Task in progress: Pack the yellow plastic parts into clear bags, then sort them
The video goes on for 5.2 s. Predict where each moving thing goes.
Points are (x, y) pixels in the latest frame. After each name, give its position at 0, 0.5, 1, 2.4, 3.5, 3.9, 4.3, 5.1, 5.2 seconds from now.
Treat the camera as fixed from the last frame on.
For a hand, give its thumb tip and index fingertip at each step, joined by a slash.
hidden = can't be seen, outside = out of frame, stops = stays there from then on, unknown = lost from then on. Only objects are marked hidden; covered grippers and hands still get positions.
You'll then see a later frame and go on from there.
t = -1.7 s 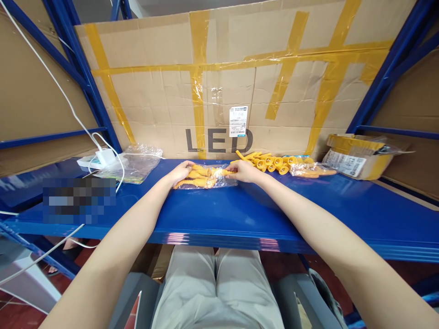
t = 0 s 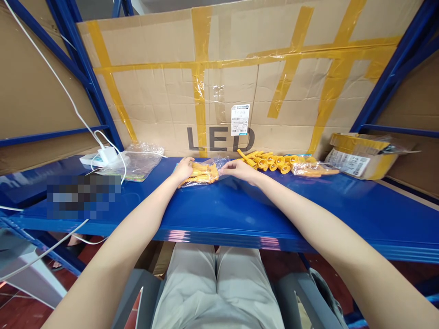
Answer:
clear bag filled with yellow parts: (202, 172) (204, 175) (213, 184) (214, 189) (213, 192) (209, 195) (209, 200) (229, 160) (246, 142)
right hand: (220, 169)/(221, 174) (235, 165)/(234, 164) (231, 165)/(233, 169) (229, 167)/(233, 169) (228, 169)/(233, 172) (229, 176)/(230, 176) (222, 176)/(224, 179) (246, 146)/(245, 145) (264, 137)/(264, 136)

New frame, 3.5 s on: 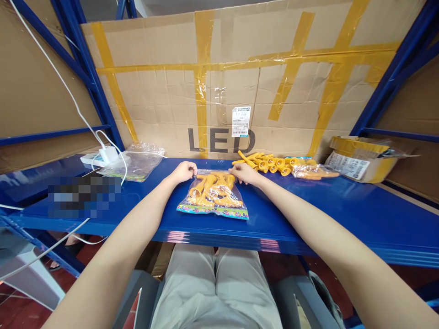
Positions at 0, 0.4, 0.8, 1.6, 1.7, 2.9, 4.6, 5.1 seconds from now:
clear bag filled with yellow parts: (213, 193) (209, 196) (209, 202) (229, 161) (247, 143) (322, 162) (314, 163) (314, 163)
left hand: (192, 174)/(196, 175) (195, 169)/(199, 173) (201, 167)/(205, 172) (176, 161)/(184, 161) (176, 162)/(183, 162) (180, 164)/(186, 164) (169, 170)/(159, 165) (167, 166)/(158, 154)
right hand: (228, 171)/(233, 174) (229, 178)/(230, 178) (223, 177)/(224, 180) (247, 148)/(246, 147) (265, 140)/(265, 138) (314, 158)/(327, 146) (298, 166)/(299, 162) (298, 166)/(299, 162)

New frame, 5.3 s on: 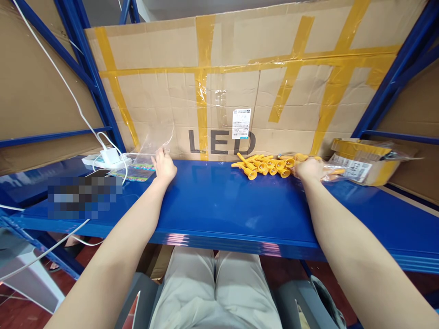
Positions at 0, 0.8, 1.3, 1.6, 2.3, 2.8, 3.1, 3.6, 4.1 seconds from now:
clear bag with colorful header: (150, 151) (201, 168) (202, 169) (203, 170) (200, 169) (196, 169) (196, 169) (196, 169) (192, 171)
yellow plastic part: hidden hidden hidden hidden (239, 169) (240, 167) (240, 165) (220, 172) (225, 178)
left hand: (171, 164)/(167, 147) (180, 172)/(189, 174) (179, 174)/(189, 173) (180, 174)/(189, 173) (182, 173)/(188, 173) (188, 174)/(189, 171) (189, 175)/(190, 170) (189, 175)/(189, 171) (184, 177)/(190, 171)

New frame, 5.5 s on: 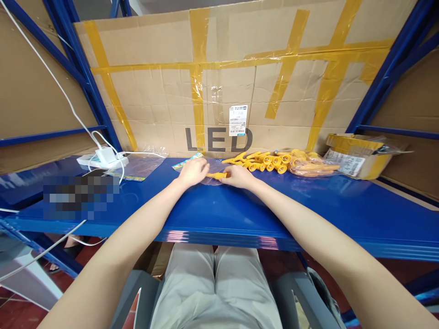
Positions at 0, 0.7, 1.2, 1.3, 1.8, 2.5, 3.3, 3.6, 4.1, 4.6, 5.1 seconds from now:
clear bag with colorful header: (202, 172) (211, 173) (217, 173) (217, 173) (219, 174) (208, 171) (194, 168) (194, 168) (192, 169) (206, 173) (213, 175)
yellow plastic part: (215, 175) (213, 173) (206, 174) (206, 174) (205, 174) (197, 175) (185, 173) (185, 173) (183, 173) (195, 176) (205, 179)
yellow plastic part: hidden hidden hidden hidden hidden hidden (235, 163) (235, 160) (227, 166) (216, 172) (216, 170)
left hand: (206, 166)/(205, 169) (186, 165)/(188, 171) (188, 167)/(191, 171) (188, 167)/(191, 172) (198, 171)/(201, 170) (192, 167)/(192, 171) (177, 166)/(179, 168) (177, 166)/(179, 169) (175, 166)/(177, 168) (192, 168)/(193, 170) (197, 161)/(204, 169)
right hand: (219, 179)/(224, 178) (221, 178)/(227, 179) (216, 182)/(217, 179) (217, 183)/(216, 179) (217, 182)/(210, 171) (223, 173)/(215, 169) (238, 171)/(242, 168) (240, 164)/(242, 161) (236, 169)/(233, 164) (223, 178)/(224, 171) (223, 177)/(220, 171)

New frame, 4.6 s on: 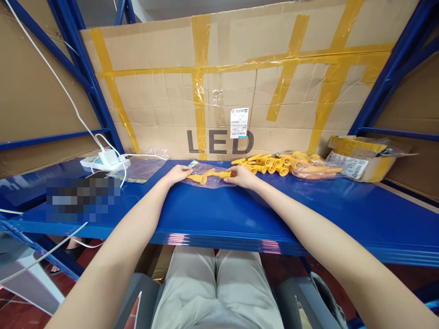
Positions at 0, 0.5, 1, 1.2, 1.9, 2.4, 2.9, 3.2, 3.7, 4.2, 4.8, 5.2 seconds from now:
clear bag with colorful header: (208, 175) (214, 177) (211, 176) (212, 176) (216, 178) (216, 178) (201, 172) (197, 173) stops
yellow plastic part: (196, 178) (207, 181) (207, 180) (207, 180) (203, 180) (206, 181) (186, 180) (185, 181) (189, 178) stops
yellow plastic part: (217, 174) (217, 172) (213, 170) (213, 171) (213, 170) (215, 170) (195, 169) stops
yellow plastic part: hidden hidden hidden hidden hidden hidden hidden (248, 168) (244, 170) (239, 171) (233, 171) (235, 175)
left hand: (193, 170)/(194, 172) (199, 163)/(205, 171) (195, 159)/(200, 169) (194, 160)/(200, 169) (201, 163)/(201, 171) (211, 171)/(209, 175) (182, 167)/(183, 171) (190, 169)/(193, 170) stops
right hand: (225, 180)/(225, 173) (225, 179)/(221, 173) (223, 174)/(224, 174) (217, 184)/(219, 182) (215, 187)/(213, 186) (215, 186)/(213, 185) (250, 159)/(244, 156) (253, 165)/(251, 167) (239, 173)/(239, 169) (244, 173)/(233, 169) (235, 175)/(232, 171) (239, 178)/(242, 177)

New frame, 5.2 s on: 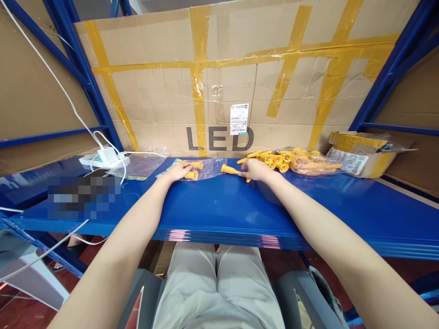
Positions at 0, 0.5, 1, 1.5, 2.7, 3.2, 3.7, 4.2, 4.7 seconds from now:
clear bag with colorful header: (195, 169) (196, 168) (200, 171) (208, 175) (208, 175) (209, 175) stops
yellow plastic part: (189, 175) (189, 175) (190, 177) (194, 182) (195, 181) (200, 182) (204, 182) stops
yellow plastic part: (194, 164) (194, 165) (197, 166) (204, 170) (202, 171) (202, 169) (207, 169) stops
yellow plastic part: (235, 172) (233, 165) (224, 173) (228, 170) (216, 170) stops
left hand: (191, 166)/(192, 164) (191, 166)/(193, 165) (193, 167)/(194, 166) (203, 169)/(202, 169) (194, 156)/(194, 162) (194, 156)/(197, 161) (201, 172)/(205, 166) (202, 174)/(205, 166) (204, 174)/(203, 165)
right hand: (239, 175)/(242, 174) (239, 169)/(239, 170) (232, 176)/(232, 177) (235, 173)/(234, 173) (228, 171)/(226, 168) (221, 178)/(217, 166) (221, 177)/(214, 169) stops

